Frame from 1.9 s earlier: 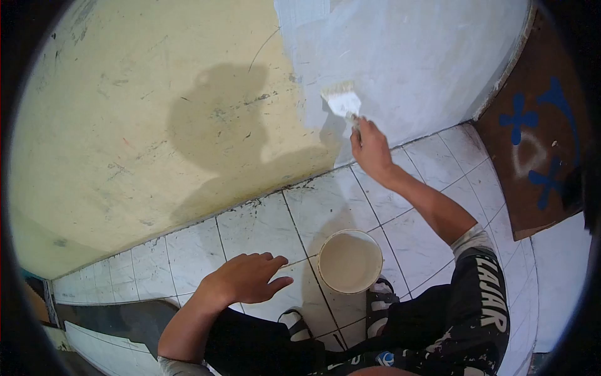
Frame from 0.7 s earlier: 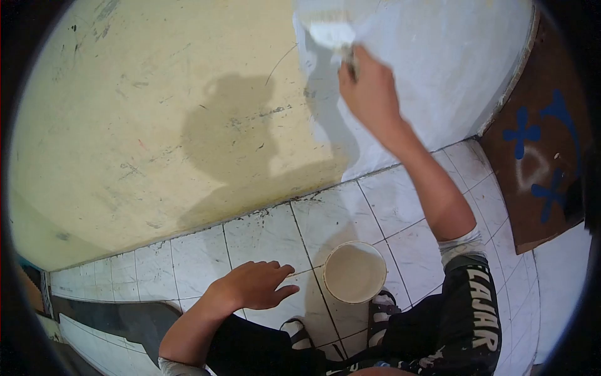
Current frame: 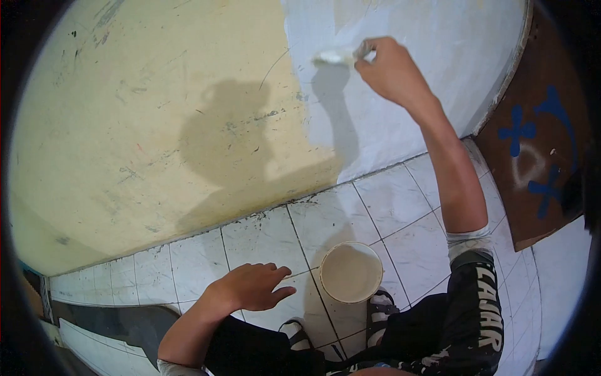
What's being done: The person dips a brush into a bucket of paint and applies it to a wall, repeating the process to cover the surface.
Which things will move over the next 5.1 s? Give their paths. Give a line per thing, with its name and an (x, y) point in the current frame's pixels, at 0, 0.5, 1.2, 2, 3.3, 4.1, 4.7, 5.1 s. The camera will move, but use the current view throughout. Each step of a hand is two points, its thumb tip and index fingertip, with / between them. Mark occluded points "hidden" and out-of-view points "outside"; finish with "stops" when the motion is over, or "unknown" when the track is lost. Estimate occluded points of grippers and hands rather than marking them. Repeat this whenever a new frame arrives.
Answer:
wide paintbrush: (340, 57) (341, 66) (358, 22) (348, 139) (328, 131) (326, 154) (353, 137) (338, 146)
right hand: (361, 66)/(364, 65) (347, 98)/(353, 85) (380, 36)/(382, 29) (362, 150)/(363, 140) (340, 137)/(342, 130) (335, 175)/(336, 165) (362, 148)/(363, 141) (345, 169)/(346, 160)

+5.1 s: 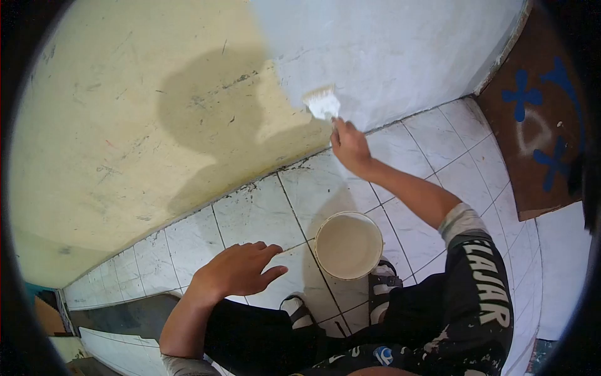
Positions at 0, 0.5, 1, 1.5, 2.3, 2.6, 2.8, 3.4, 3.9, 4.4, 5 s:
wide paintbrush: (325, 106) (344, 155) (356, 166) (329, 178) (292, 244) (293, 241) (294, 243) (305, 228) (332, 159) (334, 159) (330, 139)
white paint bucket: (348, 245) (348, 245) (349, 245) (318, 247) (298, 238) stops
left hand: (285, 269)/(277, 252) (315, 257)/(305, 253) (317, 253)/(313, 260) (287, 247)/(283, 254) (250, 251)/(246, 260) (251, 264)/(244, 271) (251, 266)/(244, 270) (255, 270)/(249, 268) (246, 274)/(241, 271) stops
right hand: (334, 132)/(336, 122) (356, 162)/(357, 156) (368, 169)/(367, 162) (352, 177)/(350, 170) (311, 243)/(304, 241) (301, 242)/(296, 239) (304, 242)/(297, 240) (324, 216)/(333, 220) (350, 174)/(346, 173) (342, 168)/(340, 170) (337, 152)/(337, 155)

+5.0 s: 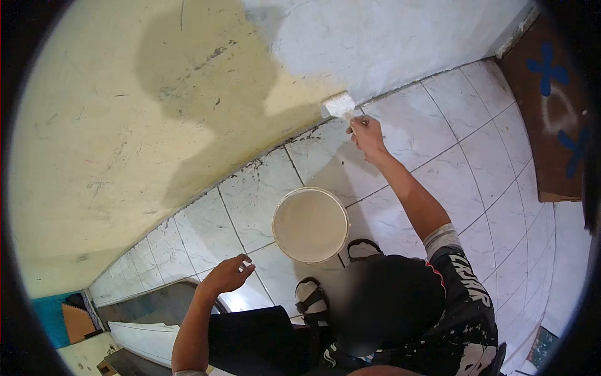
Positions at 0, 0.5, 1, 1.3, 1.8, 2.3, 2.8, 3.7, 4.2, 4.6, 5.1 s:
wide paintbrush: (342, 107) (340, 65) (341, 113) (350, 127) (345, 124) (339, 98) (321, 105) (330, 131) (325, 90) (335, 135) (330, 128)
right hand: (350, 122)/(350, 126) (358, 92)/(356, 97) (348, 129)/(348, 132) (355, 138)/(356, 141) (350, 134)/(351, 138) (352, 121)/(352, 126) (330, 118)/(331, 122) (336, 145)/(338, 149) (341, 116)/(340, 120) (340, 144)/(342, 148) (335, 138)/(338, 141)

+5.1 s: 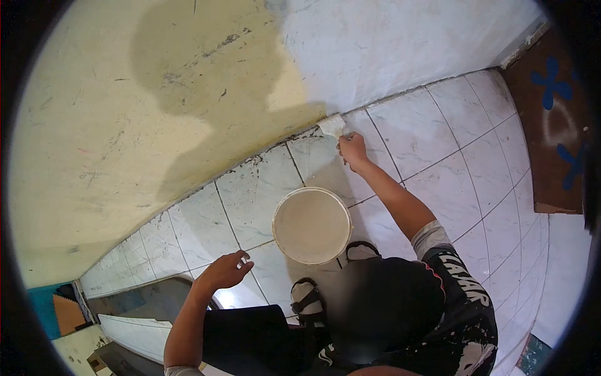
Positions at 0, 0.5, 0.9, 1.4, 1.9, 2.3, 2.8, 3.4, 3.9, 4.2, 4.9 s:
wide paintbrush: (334, 128) (332, 93) (333, 124) (351, 134) (337, 121) (274, 162) (204, 197) (165, 202) (143, 245) (198, 221) (346, 139)
left hand: (252, 264)/(246, 260) (252, 263)/(245, 258) (252, 265)/(246, 260) (252, 264)/(245, 259) (254, 260)/(248, 257) (289, 243)/(295, 233) (248, 225)/(263, 223) (206, 225)/(218, 219) (188, 264)/(201, 259) (246, 251)/(257, 252) (283, 303)/(282, 279)
right hand: (339, 138)/(341, 141) (344, 119)/(344, 124) (338, 136)/(339, 139) (358, 147)/(357, 151) (345, 137)/(345, 139) (292, 188)/(288, 183) (349, 124)/(366, 115) (307, 143)/(318, 131) (274, 169)/(277, 163) (290, 164)/(287, 161) (372, 153)/(385, 154)

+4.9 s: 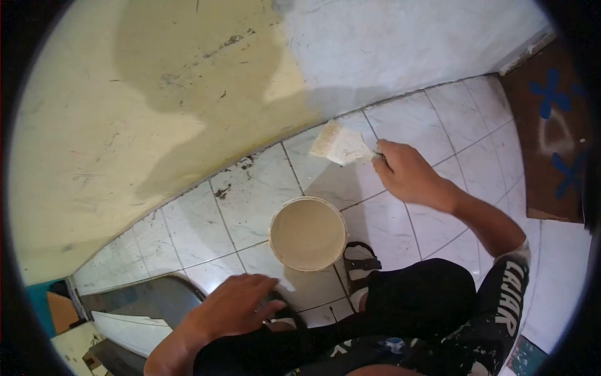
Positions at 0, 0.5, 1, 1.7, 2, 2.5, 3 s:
wide paintbrush: (347, 147) (332, 135) (327, 115) (332, 130) (333, 131) (330, 102) (327, 86)
left hand: (283, 308)/(281, 284) (243, 304)/(234, 286) (240, 294)/(233, 276) (240, 297)/(232, 277) (239, 301)/(229, 283) (242, 298)/(233, 279) (246, 298)/(237, 278)
right hand: (373, 162)/(385, 162) (333, 145)/(336, 150) (331, 125)/(334, 128) (336, 143)/(339, 146) (336, 143)/(340, 145) (339, 120)/(343, 125) (334, 110)/(338, 115)

